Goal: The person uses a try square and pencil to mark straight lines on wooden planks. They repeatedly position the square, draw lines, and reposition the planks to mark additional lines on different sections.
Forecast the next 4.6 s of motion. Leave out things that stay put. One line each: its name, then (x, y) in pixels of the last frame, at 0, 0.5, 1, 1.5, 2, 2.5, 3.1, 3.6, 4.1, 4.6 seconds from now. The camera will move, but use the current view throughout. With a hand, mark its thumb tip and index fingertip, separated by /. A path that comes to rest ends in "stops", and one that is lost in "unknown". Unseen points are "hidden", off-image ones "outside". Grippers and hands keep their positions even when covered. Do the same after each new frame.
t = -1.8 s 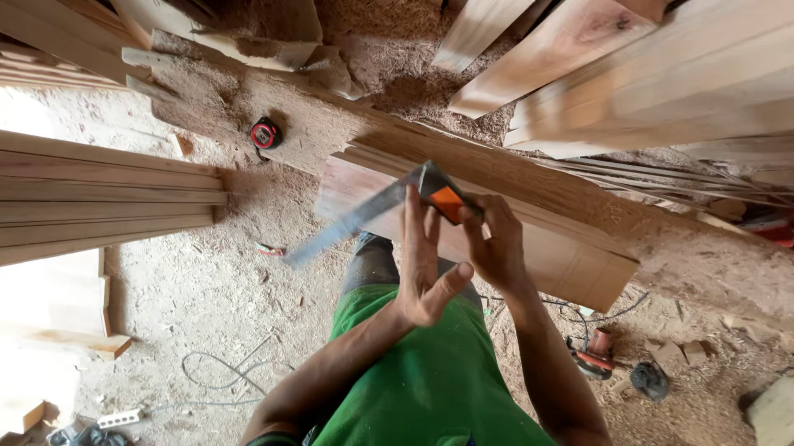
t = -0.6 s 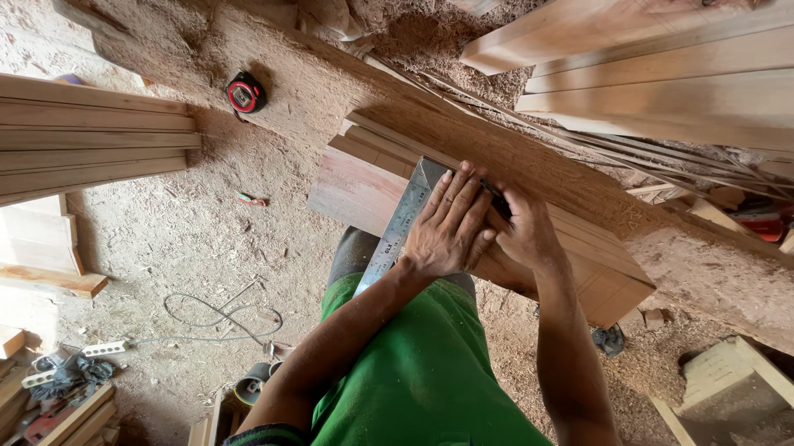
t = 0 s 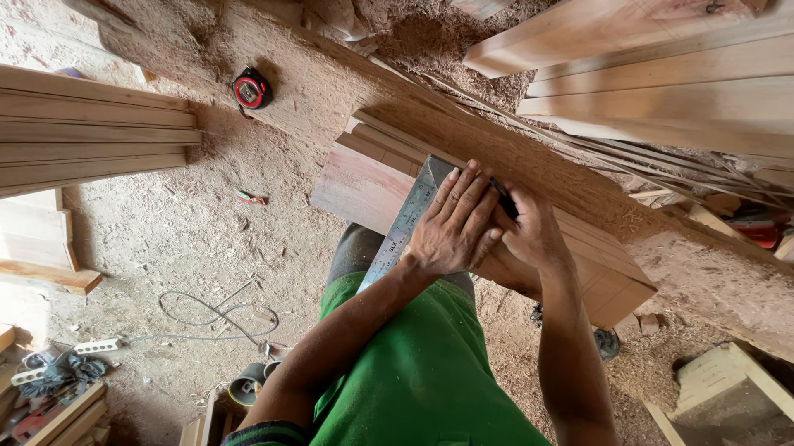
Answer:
steel try square with orange handle: (413, 207) (411, 210) (382, 266) (415, 203) (407, 212) (406, 207) (402, 213) (386, 248) (401, 215) (396, 208)
black pencil: hidden (553, 179) (383, 226) hidden hidden hidden (560, 153) (388, 227) (569, 163) hidden
left hand: (501, 230)/(493, 183) (500, 224)/(496, 183) (474, 175)/(470, 158) (494, 220)/(486, 191) (499, 232)/(486, 182) (500, 228)/(484, 179) (498, 220)/(486, 178) (490, 213)/(479, 184) (495, 217)/(490, 177) (487, 219)/(477, 174)
right hand: (497, 207)/(489, 185) (543, 168)/(524, 168) (363, 234)/(380, 236) (367, 250)/(389, 270) (502, 218)/(492, 177) (496, 213)/(487, 180) (518, 165)/(504, 167) (385, 222)/(386, 209) (543, 165)/(532, 162) (488, 209)/(475, 182)

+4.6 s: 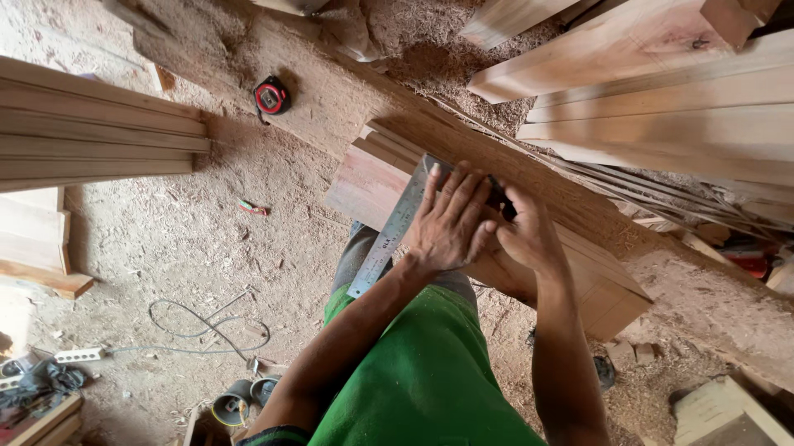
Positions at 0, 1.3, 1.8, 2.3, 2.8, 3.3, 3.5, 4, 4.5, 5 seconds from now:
steel try square with orange handle: (406, 208) (386, 201) (385, 203) (368, 241) (392, 200) (439, 215) (734, 329) (674, 420) (500, 337) (494, 337)
black pencil: hidden hidden (506, 162) (364, 208) (355, 259) (622, 290) (626, 342) (632, 428) (541, 386) (474, 355)
pinkish wooden plank with a knot: (484, 248) (484, 248) (484, 248) (484, 248) (484, 248) (484, 248) (484, 248) (484, 248) (482, 235) (394, 148)
left hand: (492, 220)/(484, 178) (475, 209)/(465, 167) (476, 208)/(469, 167) (465, 199)/(462, 184) (473, 208)/(467, 169) (557, 209)/(551, 201) (744, 369)/(770, 362) (493, 319)/(486, 307) (474, 296)/(544, 252) (453, 200)/(468, 146)
right hand: (493, 213)/(482, 187) (475, 200)/(466, 169) (495, 172)/(489, 174) (358, 198)/(368, 198) (341, 265)/(351, 267) (605, 279)/(608, 264) (639, 303)/(647, 286) (635, 398)/(623, 404) (481, 342)/(473, 339) (467, 335)/(462, 348)

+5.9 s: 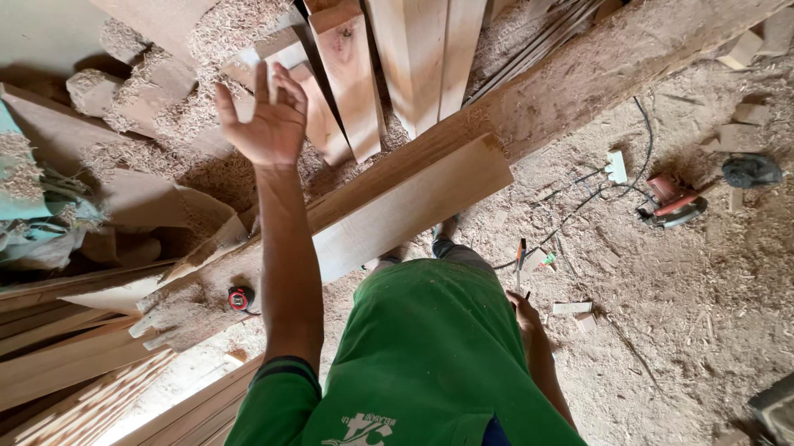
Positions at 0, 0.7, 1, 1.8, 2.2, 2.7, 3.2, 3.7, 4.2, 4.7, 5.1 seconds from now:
steel try square with orange handle: (519, 266) (585, 136) (551, 123) (546, 127) stops
black pencil: (526, 299) (595, 160) (558, 156) (428, 228) (418, 236) (524, 201) (523, 179) (513, 194) (501, 212) (389, 227) (386, 229)
pale wooden plank: (403, 211) (403, 211) (403, 211) (394, 221) (394, 217) (391, 215) (392, 217) (380, 190) (381, 184) (362, 162) (360, 161)
pale wooden plank: hidden hidden hidden hidden hidden hidden hidden (393, 230) (407, 224) (374, 197) (362, 199)
left hand: (221, 92)/(267, 66) (427, 199)/(425, 190) (425, 228)/(420, 216) (380, 252)/(364, 218) (385, 246)/(380, 220) (381, 248)/(381, 217) (395, 242)/(401, 223) (386, 224)/(372, 186) (381, 231)/(356, 178) (346, 195)/(348, 164) (348, 199)/(348, 164)
right hand: (507, 283)/(509, 298) (561, 159)/(569, 173) (543, 151)/(547, 160) (412, 230)/(406, 224) (404, 232)/(403, 227) (513, 181)/(516, 167) (504, 166)/(512, 160) (496, 140)/(504, 144) (490, 194)/(487, 177) (372, 220)/(370, 207) (373, 218)/(371, 208)

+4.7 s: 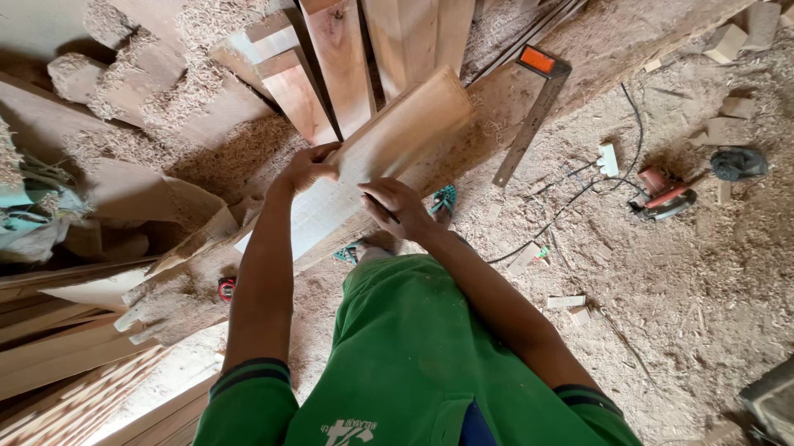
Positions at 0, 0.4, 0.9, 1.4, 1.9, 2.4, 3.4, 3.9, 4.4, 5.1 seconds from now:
steel try square with orange handle: (537, 111) (537, 111) (537, 111) (537, 111) (537, 111) (553, 106) (412, 140) (335, 191) (323, 176) (321, 173)
black pencil: (382, 208) (379, 210) (485, 216) (514, 211) (525, 173) (539, 164) (488, 209) (433, 233) (452, 152) (395, 163)
pale wooden plank: (354, 146) (351, 144) (359, 161) (371, 183) (384, 195) (390, 218) (349, 222) (324, 235) (318, 240) (323, 245)
pale wooden plank: (366, 167) (362, 165) (373, 178) (388, 201) (404, 165) (420, 128) stops
left hand: (338, 179)/(340, 149) (340, 183)/(340, 149) (362, 215)/(342, 155) (378, 212)/(360, 183) (397, 217)/(381, 183) (392, 244)/(375, 201) (364, 216)/(321, 189) (326, 193)/(305, 184) (342, 182)/(316, 170) (340, 182)/(320, 169)
right hand: (365, 201)/(362, 187) (365, 200)/(364, 190) (467, 200)/(468, 195) (501, 192)/(501, 187) (510, 163)/(528, 155) (517, 157)/(531, 157) (457, 200)/(467, 185) (412, 224)/(413, 214) (431, 152)/(429, 156) (382, 162)/(383, 161)

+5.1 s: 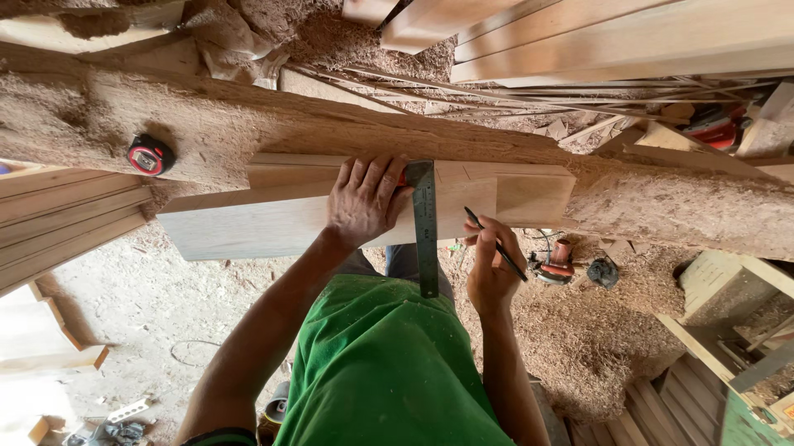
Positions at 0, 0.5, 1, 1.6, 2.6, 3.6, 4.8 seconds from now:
steel try square with orange handle: (424, 213) (428, 220) (427, 224) (432, 223) (436, 230) (464, 222) (484, 225)
black pencil: (495, 244) (459, 274) (506, 202) (487, 235) (478, 221) (521, 237) (526, 305)
left hand: (412, 189)/(402, 156) (412, 190)/(402, 158) (411, 191)/(403, 157) (408, 194)/(409, 156) (412, 192)/(409, 158) (443, 190)/(438, 154) (436, 183)/(419, 163)
right hand: (484, 233)/(479, 218) (449, 260)/(446, 249) (496, 195)/(488, 178) (478, 228)/(474, 213) (462, 202)/(460, 190) (514, 229)/(505, 212) (522, 296)/(516, 291)

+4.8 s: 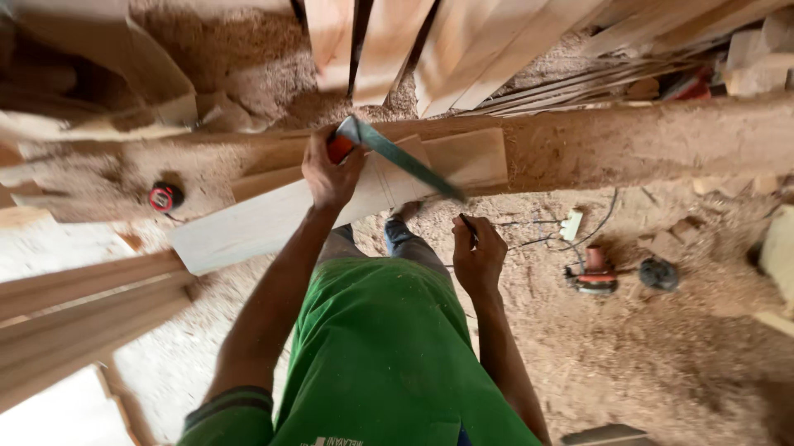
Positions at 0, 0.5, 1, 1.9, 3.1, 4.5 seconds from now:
steel try square with orange handle: (391, 151) (476, 188) (530, 227) (468, 174) (460, 194) (443, 175)
black pencil: (469, 229) (496, 250) (520, 281) (518, 282) (526, 284) (509, 223)
pale wooden plank: (304, 208) (304, 208) (298, 201) (330, 186) (332, 193) (329, 186)
left hand: (362, 143)/(339, 126) (443, 273)/(460, 243) (369, 221)/(375, 156) (429, 133)/(411, 121) (427, 151)/(423, 119) (423, 151)/(425, 122)
right hand: (460, 219)/(458, 220) (480, 242)/(470, 246) (509, 270)/(499, 269) (500, 269)/(485, 260) (506, 277)/(502, 271) (512, 214)/(492, 210)

